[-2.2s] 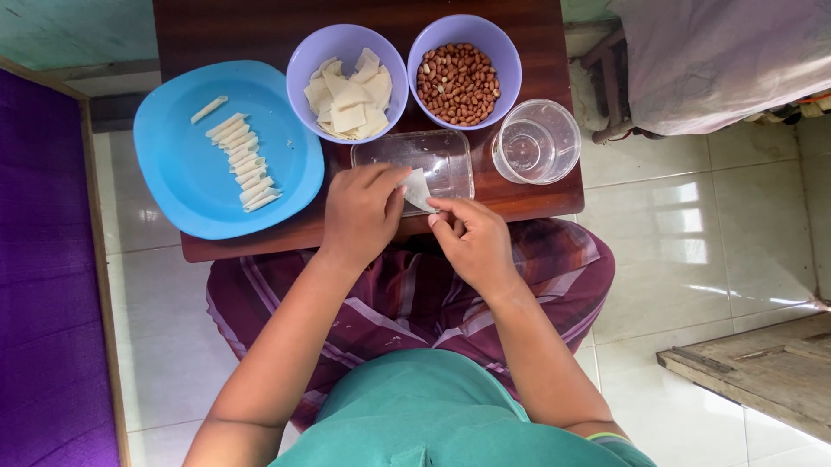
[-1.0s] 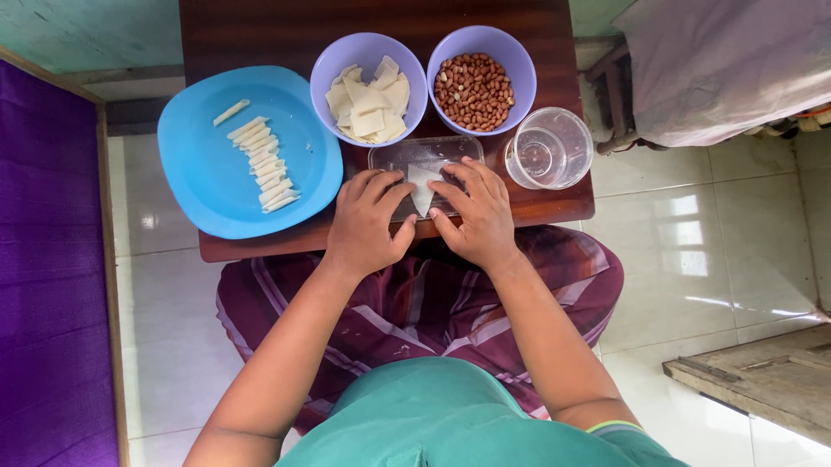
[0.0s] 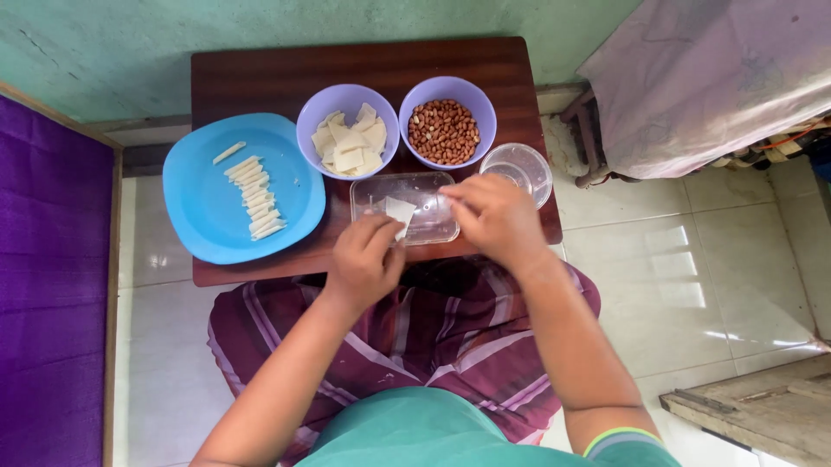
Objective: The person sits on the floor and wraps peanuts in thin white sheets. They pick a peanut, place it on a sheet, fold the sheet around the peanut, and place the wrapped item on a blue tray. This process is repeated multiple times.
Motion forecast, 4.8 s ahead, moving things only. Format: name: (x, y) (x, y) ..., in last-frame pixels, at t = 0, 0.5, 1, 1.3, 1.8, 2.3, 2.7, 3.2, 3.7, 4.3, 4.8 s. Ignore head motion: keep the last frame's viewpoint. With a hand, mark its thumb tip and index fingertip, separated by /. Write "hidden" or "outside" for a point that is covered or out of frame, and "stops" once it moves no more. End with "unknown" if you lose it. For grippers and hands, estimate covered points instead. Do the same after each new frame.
left hand: (404, 238)/(403, 223) (435, 133)/(431, 131) (437, 135)/(439, 123) (437, 138)/(439, 118) (438, 139)/(441, 119) (434, 127)/(443, 114) (435, 125)/(444, 111) (434, 130)/(442, 109) (434, 127)/(440, 109) (437, 159)/(441, 152) (404, 320)/(413, 316)
right hand: (452, 203)/(445, 194) (466, 123)/(464, 122) (464, 126)/(466, 117) (464, 126)/(465, 116) (466, 126)/(467, 120) (469, 126)/(462, 117) (469, 124)/(462, 117) (471, 125)/(463, 115) (474, 121)/(463, 116) (457, 161)/(457, 157) (420, 331)/(422, 326)

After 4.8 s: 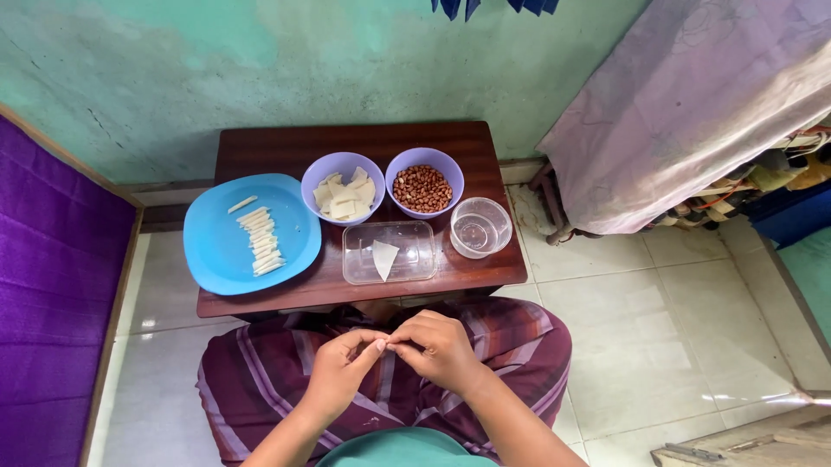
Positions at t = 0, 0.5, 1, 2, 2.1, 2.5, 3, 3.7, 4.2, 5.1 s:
small reddish-brown peanut: (387, 342) (386, 335) (382, 327) (388, 322) (389, 323) stops
left hand: (380, 346)/(389, 343) (386, 341)/(387, 326) (386, 334)/(381, 318) (385, 329)/(388, 324) (385, 329)/(389, 324) (390, 334)/(391, 326) (383, 330)/(386, 325) stops
right hand: (392, 348)/(393, 341) (388, 335)/(387, 335) (384, 328)/(384, 330) (388, 325)/(389, 325) (388, 325)/(389, 325) (390, 326)/(390, 328) (390, 328)/(387, 329) (385, 330)/(384, 331) stops

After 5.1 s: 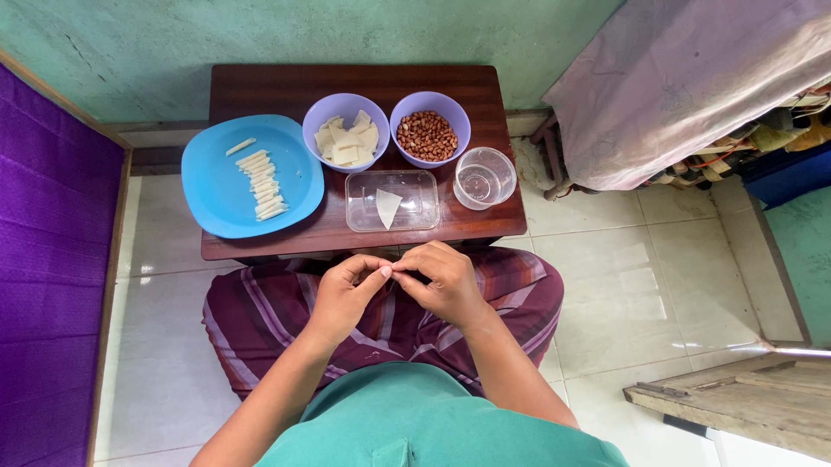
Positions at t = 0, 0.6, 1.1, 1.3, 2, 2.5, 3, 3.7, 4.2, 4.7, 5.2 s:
small reddish-brown peanut: (392, 267) (393, 268) (394, 268) (393, 268) (393, 269) (393, 262) (396, 220) (387, 203) (384, 206) (386, 211) (385, 217)
left hand: (387, 274)/(391, 271) (388, 275)/(389, 271) (390, 276)/(392, 273) (388, 274)/(392, 273) (387, 273)/(392, 274) (388, 267)/(390, 266) (382, 236)/(378, 232) (388, 228)/(378, 211) (387, 228)/(378, 212) (385, 235)/(382, 219) (382, 227)/(381, 218)
right hand: (392, 269)/(395, 268) (395, 269)/(396, 268) (395, 269)/(395, 268) (396, 269)/(395, 267) (395, 270)/(397, 267) (393, 259)/(396, 256) (396, 219)/(397, 218) (388, 202)/(390, 201) (386, 203)/(387, 203) (388, 208)/(388, 209) (388, 215)/(390, 213)

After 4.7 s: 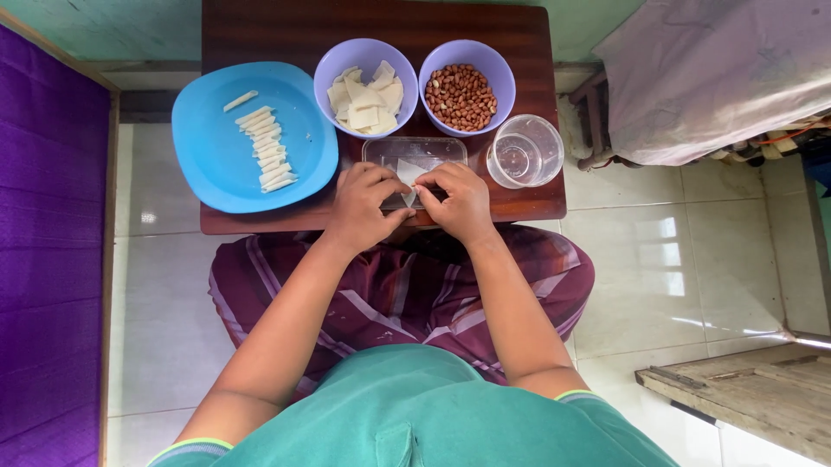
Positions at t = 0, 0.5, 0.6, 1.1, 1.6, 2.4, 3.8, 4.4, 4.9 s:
left hand: (409, 211)/(408, 194) (407, 203)/(407, 192) (405, 197)/(406, 190) stops

